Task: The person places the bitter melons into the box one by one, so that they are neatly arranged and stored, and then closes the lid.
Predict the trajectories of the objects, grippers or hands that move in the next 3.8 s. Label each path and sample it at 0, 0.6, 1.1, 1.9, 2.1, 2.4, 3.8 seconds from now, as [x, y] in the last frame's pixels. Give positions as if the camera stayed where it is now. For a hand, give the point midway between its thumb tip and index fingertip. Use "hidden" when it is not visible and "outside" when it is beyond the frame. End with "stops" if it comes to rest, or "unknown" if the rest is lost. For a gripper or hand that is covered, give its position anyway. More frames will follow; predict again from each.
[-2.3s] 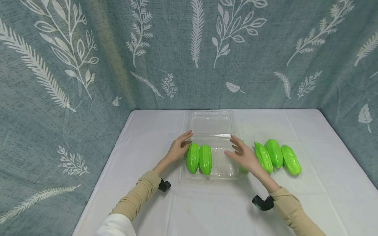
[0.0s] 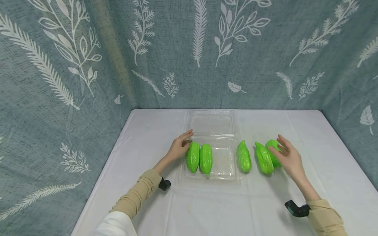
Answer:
green bitter melon: [291, 161] [291, 161] [291, 161] [290, 161] [290, 161] [290, 161] [296, 151]
right hand: [265, 140] [277, 139] [282, 144] [280, 152] [280, 152] [281, 152] [288, 144]

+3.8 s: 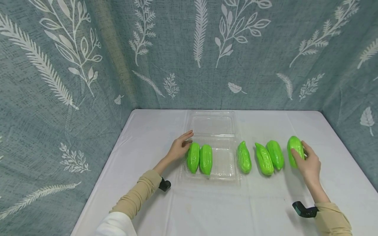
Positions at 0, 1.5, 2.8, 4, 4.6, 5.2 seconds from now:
green bitter melon: [296, 152] [276, 148] [257, 146] [239, 148] [230, 151] [223, 154]
right hand: [288, 144] [269, 140] [249, 138] [231, 141] [223, 142] [215, 146]

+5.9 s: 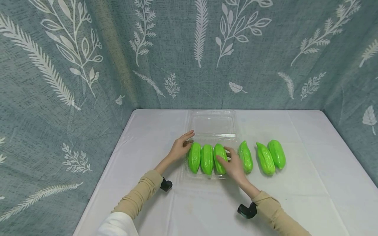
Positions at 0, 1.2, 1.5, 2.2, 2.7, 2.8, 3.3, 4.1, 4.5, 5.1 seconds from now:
right hand: [213, 150] [213, 153] [214, 155] [214, 155] [214, 155] [215, 155] [213, 150] [223, 146] [232, 142] [247, 139]

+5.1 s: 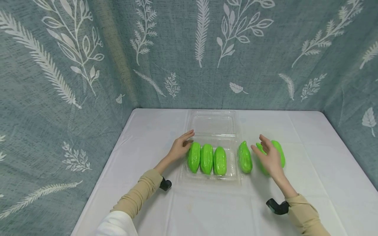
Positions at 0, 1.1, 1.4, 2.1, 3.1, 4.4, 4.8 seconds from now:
green bitter melon: [276, 154] [276, 154] [276, 154] [276, 156] [279, 153] [276, 147] [272, 146]
right hand: [247, 139] [272, 140] [272, 145] [268, 149] [271, 146] [270, 139] [266, 139]

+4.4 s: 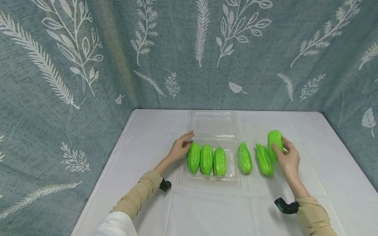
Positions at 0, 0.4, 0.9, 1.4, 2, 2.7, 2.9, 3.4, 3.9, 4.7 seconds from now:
green bitter melon: [275, 146] [271, 145] [266, 145] [259, 145] [253, 145] [243, 147] [240, 148] [236, 152] [233, 154] [230, 155]
right hand: [269, 139] [265, 139] [259, 137] [253, 137] [246, 138] [235, 140] [232, 141] [227, 145] [222, 147] [220, 149]

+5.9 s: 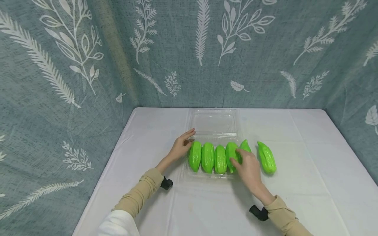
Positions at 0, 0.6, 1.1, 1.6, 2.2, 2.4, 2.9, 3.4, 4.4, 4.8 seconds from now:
right hand: [224, 153] [226, 150] [229, 148] [239, 145] [251, 143] [255, 142] [262, 141] [260, 146] [258, 152] [258, 152]

